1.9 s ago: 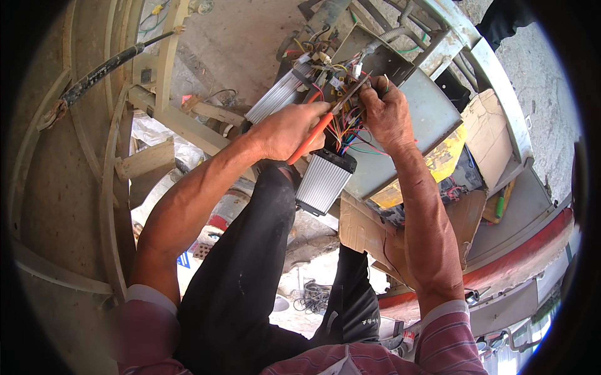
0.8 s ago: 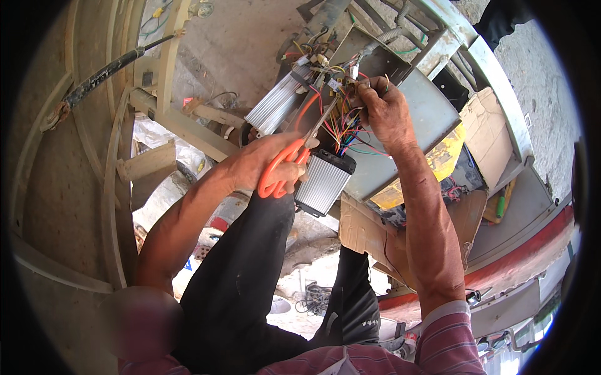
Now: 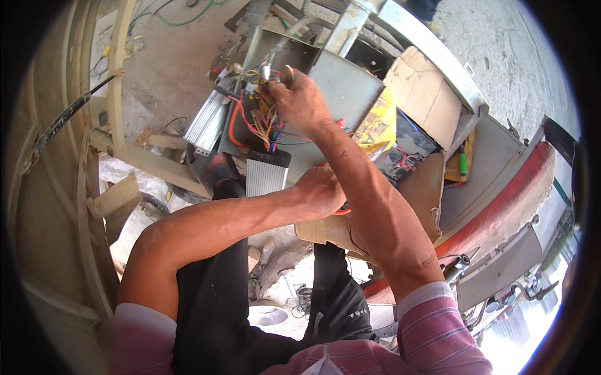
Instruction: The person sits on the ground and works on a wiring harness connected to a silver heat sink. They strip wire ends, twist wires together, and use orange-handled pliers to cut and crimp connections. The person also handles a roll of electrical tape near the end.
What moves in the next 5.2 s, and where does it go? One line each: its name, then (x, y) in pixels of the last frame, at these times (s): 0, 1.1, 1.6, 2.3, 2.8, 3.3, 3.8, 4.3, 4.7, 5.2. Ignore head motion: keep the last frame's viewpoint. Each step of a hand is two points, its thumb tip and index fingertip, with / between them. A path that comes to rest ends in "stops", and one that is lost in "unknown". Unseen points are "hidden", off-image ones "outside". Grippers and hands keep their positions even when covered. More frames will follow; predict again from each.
orange-handled scissors: (345, 207) (342, 173) (327, 188) stops
thin green wire: hidden hidden hidden (244, 97) (242, 91) (256, 98) (269, 96) (273, 86) stops
left hand: (344, 194)/(349, 183) (326, 197)/(333, 184) (271, 106)/(275, 99) (248, 103)/(250, 103) (242, 101)/(246, 100) (254, 98)/(254, 100) (264, 94)/(263, 94) (269, 82)/(271, 86) stops
right hand: (272, 83)/(275, 89) (280, 87)/(282, 85) (280, 101)/(286, 73) (276, 126)/(269, 77) (261, 82)/(270, 71) (276, 92)/(282, 86) (280, 85)/(284, 88) (280, 84)/(284, 88) (278, 86)/(279, 87) (277, 84)/(275, 86)

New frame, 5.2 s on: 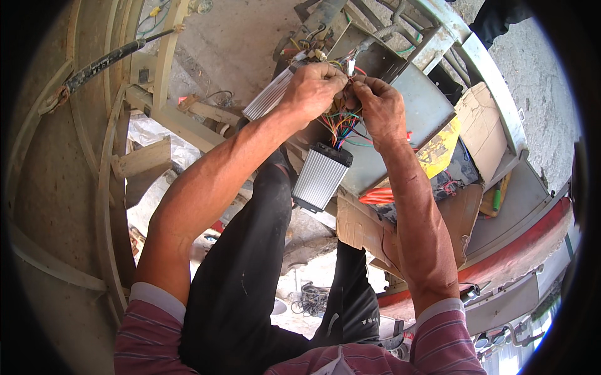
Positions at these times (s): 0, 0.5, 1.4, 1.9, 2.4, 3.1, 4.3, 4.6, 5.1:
thin green wire: (348, 82) (349, 82) (340, 86) (319, 121) (311, 143) (302, 138) (267, 116) (266, 119) (370, 112)
white connector with red and green wires: hidden hidden hidden hidden hidden hidden (389, 146) (390, 144) (390, 128)
left hand: (345, 78)/(345, 84) (345, 78)/(346, 84) (335, 83)/(340, 81) (308, 100)/(317, 93) (292, 119)/(299, 106) (289, 109)/(298, 96) (248, 87)/(259, 73) (249, 89)/(259, 72) (360, 85)/(376, 84)
right hand: (355, 82)/(350, 84) (355, 85)/(352, 84) (354, 83)/(349, 81) (359, 84)/(354, 80) (358, 88)/(352, 83) (363, 92)/(356, 85) (377, 142)/(364, 148) (377, 140)/(363, 149) (379, 129)/(367, 141)

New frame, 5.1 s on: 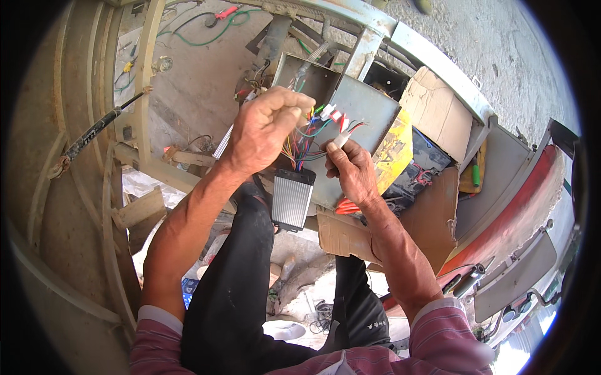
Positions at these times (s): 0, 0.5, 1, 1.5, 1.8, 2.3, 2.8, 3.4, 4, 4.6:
thin green wire: (310, 132) (316, 157) (324, 152) (332, 152) (329, 148) (292, 157) (280, 166) (281, 167) (279, 170) (282, 173)
white connector with red and green wires: (341, 140) (335, 145) (341, 141) (343, 152) (346, 152) (352, 164) (352, 162) (354, 145) (350, 137) (348, 131)
left hand: (295, 112)/(309, 106) (343, 125)/(342, 133) (343, 124)/(344, 134) (336, 134)/(335, 129) (336, 130)/(333, 137) (276, 149)/(288, 141) (264, 157)/(277, 151) (263, 157)/(273, 152) (262, 160)/(272, 155) (263, 165)/(274, 162)
right hand: (329, 144)/(324, 157) (327, 153)/(317, 160) (335, 143)/(322, 149) (338, 154)/(325, 166) (340, 156)/(326, 163) (343, 169)/(330, 178) (363, 168)/(350, 176) (364, 141)/(356, 149) (358, 132)/(353, 138) (340, 157)/(336, 153)

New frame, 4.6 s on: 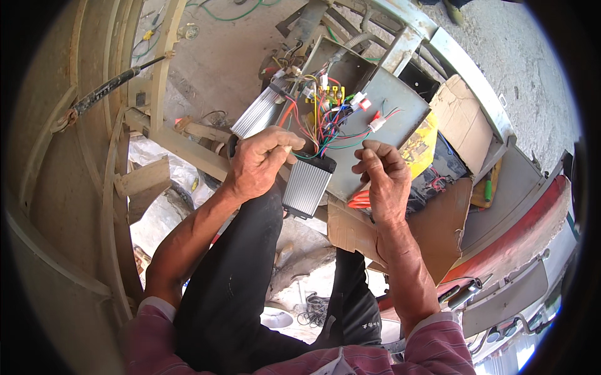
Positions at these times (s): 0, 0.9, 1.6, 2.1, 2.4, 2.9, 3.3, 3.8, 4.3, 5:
thin green wire: (304, 156) (324, 109) (314, 101) (318, 103) (320, 106) (320, 103) (319, 103) (312, 100) (312, 100) (305, 104)
left hand: (285, 145)/(298, 144) (308, 103)/(318, 95) (304, 92)/(304, 91) (308, 89)/(306, 89) (312, 91)/(310, 89) (311, 88)/(308, 88) (311, 88)/(309, 88) (309, 89)/(308, 86) (316, 85)/(317, 80) (315, 84)/(316, 87)
right hand: (366, 149)/(361, 144) (331, 96)/(335, 94) (324, 88)/(322, 90) (327, 87)/(329, 91) (325, 89)/(327, 92) (328, 91)/(325, 93) (324, 90)/(318, 93) (322, 90)/(319, 93) (321, 91)/(318, 96) (319, 91)/(320, 98)

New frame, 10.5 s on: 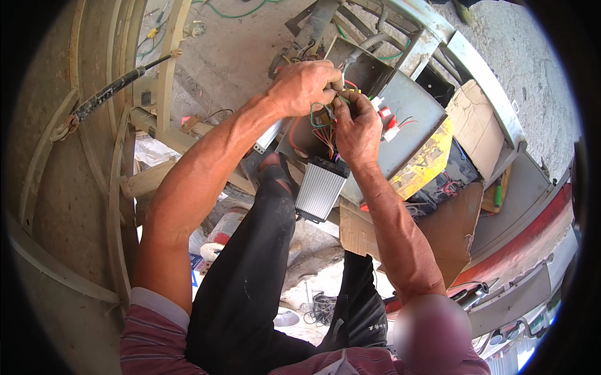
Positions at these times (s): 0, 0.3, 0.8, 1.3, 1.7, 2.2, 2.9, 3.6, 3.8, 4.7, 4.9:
thin green wire: (316, 109) (314, 111) (311, 110) (317, 108) (316, 104) (322, 106) (336, 100) (333, 104) (331, 104) (327, 104) (326, 105)
left hand: (331, 91)/(332, 86) (330, 94)/(337, 86) (334, 92)/(337, 90) (329, 92)/(330, 89) (323, 96)/(326, 90) (336, 90)/(326, 96) (326, 102)/(326, 99) (330, 87)/(333, 84) (331, 91)/(332, 85) (330, 94)/(333, 86) (332, 89)/(335, 80)

